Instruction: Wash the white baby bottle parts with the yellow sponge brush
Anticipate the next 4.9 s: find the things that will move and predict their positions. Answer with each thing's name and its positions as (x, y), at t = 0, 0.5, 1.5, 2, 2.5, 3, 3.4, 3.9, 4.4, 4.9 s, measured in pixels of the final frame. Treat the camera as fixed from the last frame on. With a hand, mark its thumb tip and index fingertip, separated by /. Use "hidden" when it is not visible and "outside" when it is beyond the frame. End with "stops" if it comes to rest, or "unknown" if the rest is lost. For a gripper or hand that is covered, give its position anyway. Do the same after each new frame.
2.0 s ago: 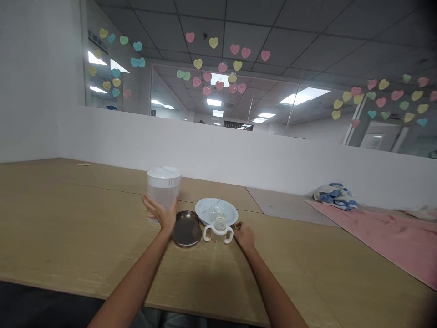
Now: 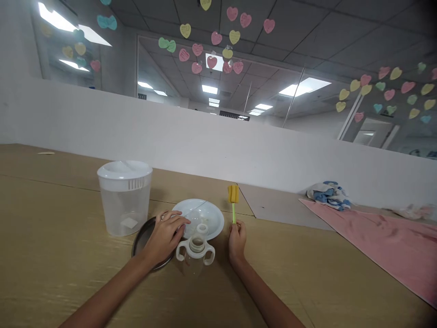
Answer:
yellow sponge brush with green handle: (234, 208) (235, 208) (215, 212) (222, 209) (217, 212) (215, 214) (217, 215) (217, 214) (205, 221) (192, 225)
clear straw with disc and white weight: hidden hidden (187, 207) (195, 193) (200, 190) (154, 221) (157, 236) (145, 256) stops
clear bottle cap: (194, 217) (194, 217) (194, 217) (194, 217) (194, 217) (194, 217) (194, 217) (188, 214) (180, 210) (170, 216)
left hand: (184, 225)/(191, 225) (198, 225)/(190, 230) (196, 205)/(199, 203) (200, 193)/(201, 191) (205, 191)/(205, 188) (164, 214)/(158, 213) (167, 224)/(158, 229) (197, 223)/(186, 221) (175, 219)/(185, 207) (163, 214)/(169, 206)
right hand: (235, 225)/(233, 224) (235, 227)/(233, 225) (225, 233)/(223, 228) (230, 231)/(227, 227) (228, 234)/(225, 231) (230, 231)/(228, 231) (232, 228)/(229, 229) (232, 227)/(229, 224) (224, 233)/(220, 228) (214, 238)/(206, 227)

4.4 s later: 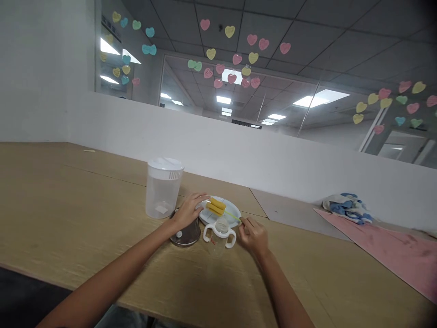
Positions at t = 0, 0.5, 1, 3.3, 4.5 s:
yellow sponge brush with green handle: (226, 213) (215, 214) (235, 204) (245, 207) (237, 211)
clear bottle cap: (203, 203) (195, 206) (190, 206) (189, 213) (189, 213)
clear silicone nipple: hidden hidden hidden (224, 214) (189, 222)
left hand: (203, 206)/(211, 197) (196, 200)/(198, 196) (189, 210)/(191, 198) (231, 211)/(226, 212) (189, 225)/(194, 222)
right hand: (243, 224)/(238, 220) (235, 226)/(228, 217) (254, 220)/(247, 211) (260, 220)/(255, 217) (252, 220)/(247, 219)

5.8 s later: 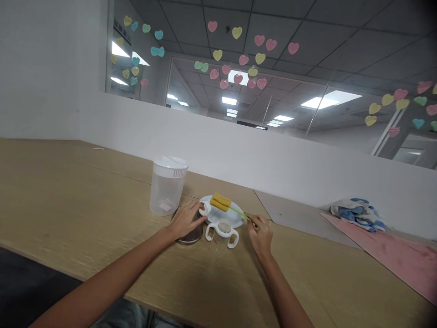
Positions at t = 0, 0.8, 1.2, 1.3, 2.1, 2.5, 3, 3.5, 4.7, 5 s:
yellow sponge brush with green handle: (232, 209) (236, 208) (237, 209) (237, 209) (240, 208) (249, 208) (255, 205) (250, 208) (229, 221) (231, 219)
clear baby bottle with white handles: (222, 236) (222, 236) (222, 236) (222, 236) (222, 236) (220, 238) (220, 238) (211, 220) (201, 210) (201, 206)
white bottle collar ring: (203, 210) (196, 207) (192, 214) (192, 215) (188, 221) stops
left hand: (207, 217)/(204, 212) (196, 214)/(199, 203) (192, 219)/(195, 214) (192, 220)/(194, 216) (207, 224)/(209, 211) (225, 245)/(222, 217) (224, 251)/(224, 223) (218, 230)/(212, 206) (205, 218)/(220, 212) (205, 213)/(219, 209)
right hand: (251, 221)/(244, 215) (254, 221)/(248, 215) (255, 221)/(249, 216) (255, 221)/(249, 216) (255, 222)/(249, 216) (257, 222)/(251, 217) (259, 222)/(252, 218) (261, 221)/(255, 225) (238, 226)/(240, 231) (240, 225)/(243, 229)

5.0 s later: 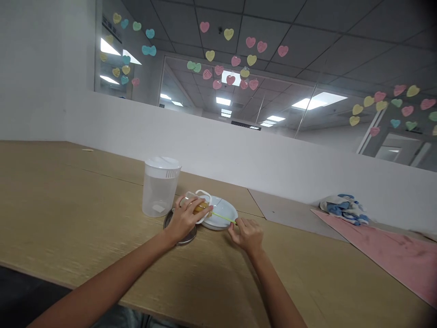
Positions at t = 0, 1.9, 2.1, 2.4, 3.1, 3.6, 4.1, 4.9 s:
yellow sponge brush with green handle: (215, 214) (241, 189) (242, 194) stops
clear baby bottle with white handles: (195, 206) (210, 238) stops
clear straw with disc and white weight: (176, 215) (176, 215) (176, 215) (178, 211) (194, 187) (199, 202) (199, 203) (203, 205)
thin wire straw brush: (211, 210) (211, 210) (211, 210) (214, 211) (237, 169) (213, 181) (208, 192) hidden
left hand: (199, 212)/(213, 208) (178, 209)/(174, 216) unknown
right hand: (233, 223)/(236, 227) (241, 208)/(237, 206) (216, 208)/(211, 205) (217, 215)/(213, 216) (229, 181)/(227, 177) (211, 189)/(207, 188) (207, 197)/(203, 197) unknown

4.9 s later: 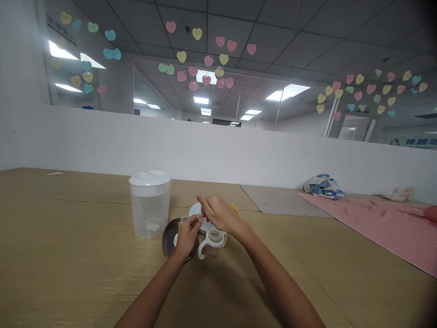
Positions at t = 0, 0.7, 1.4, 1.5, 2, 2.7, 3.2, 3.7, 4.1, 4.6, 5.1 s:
clear straw with disc and white weight: (201, 219) (197, 220) hidden hidden hidden (208, 224) (210, 221) (214, 228) (205, 217) (205, 218) (213, 210)
thin wire straw brush: hidden hidden hidden hidden hidden (218, 210) (223, 207) (220, 208) (218, 214) (211, 217) (205, 220)
left hand: (203, 220)/(206, 219) (202, 222)/(201, 227) (207, 223)/(208, 228) (208, 224)/(209, 229) (210, 224)/(211, 231) (210, 224)/(213, 228) (210, 224)/(213, 229) (210, 225)/(213, 226) (208, 223)/(210, 226) (207, 223)/(209, 227) (181, 219)/(186, 214)

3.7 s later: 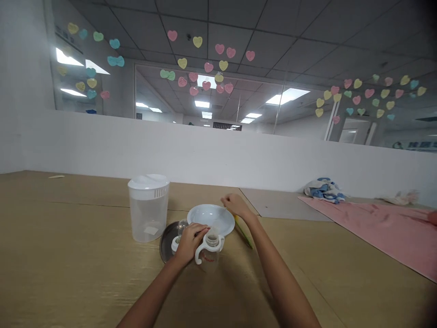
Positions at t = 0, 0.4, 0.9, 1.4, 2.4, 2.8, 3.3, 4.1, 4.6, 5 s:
clear straw with disc and white weight: (212, 231) (203, 221) (203, 222) (212, 214) (206, 209) (206, 208) (212, 232) (212, 239) stops
white bottle collar ring: (176, 244) (176, 244) (176, 244) (176, 244) (180, 227) (184, 219) (189, 214) (198, 220) (197, 219) (195, 215)
thin wire straw brush: (218, 211) (216, 218) (210, 220) (203, 223) hidden hidden hidden hidden hidden hidden
left hand: (208, 228)/(211, 229) (206, 226)/(208, 230) (205, 227)/(207, 231) (180, 222)/(185, 217) (182, 225)/(188, 218) (182, 218)/(185, 213) (186, 215)/(184, 214) (189, 217)/(194, 215) (195, 218)/(196, 218) (193, 215)/(189, 210)
right hand: (224, 198)/(228, 207) (223, 216)/(220, 213) (206, 233)/(200, 229) (215, 217)/(213, 219) (200, 211)/(201, 215) (201, 210)/(199, 214) (210, 238)/(208, 230) (199, 216)/(200, 216) (199, 217)/(199, 217) (203, 212)/(193, 214)

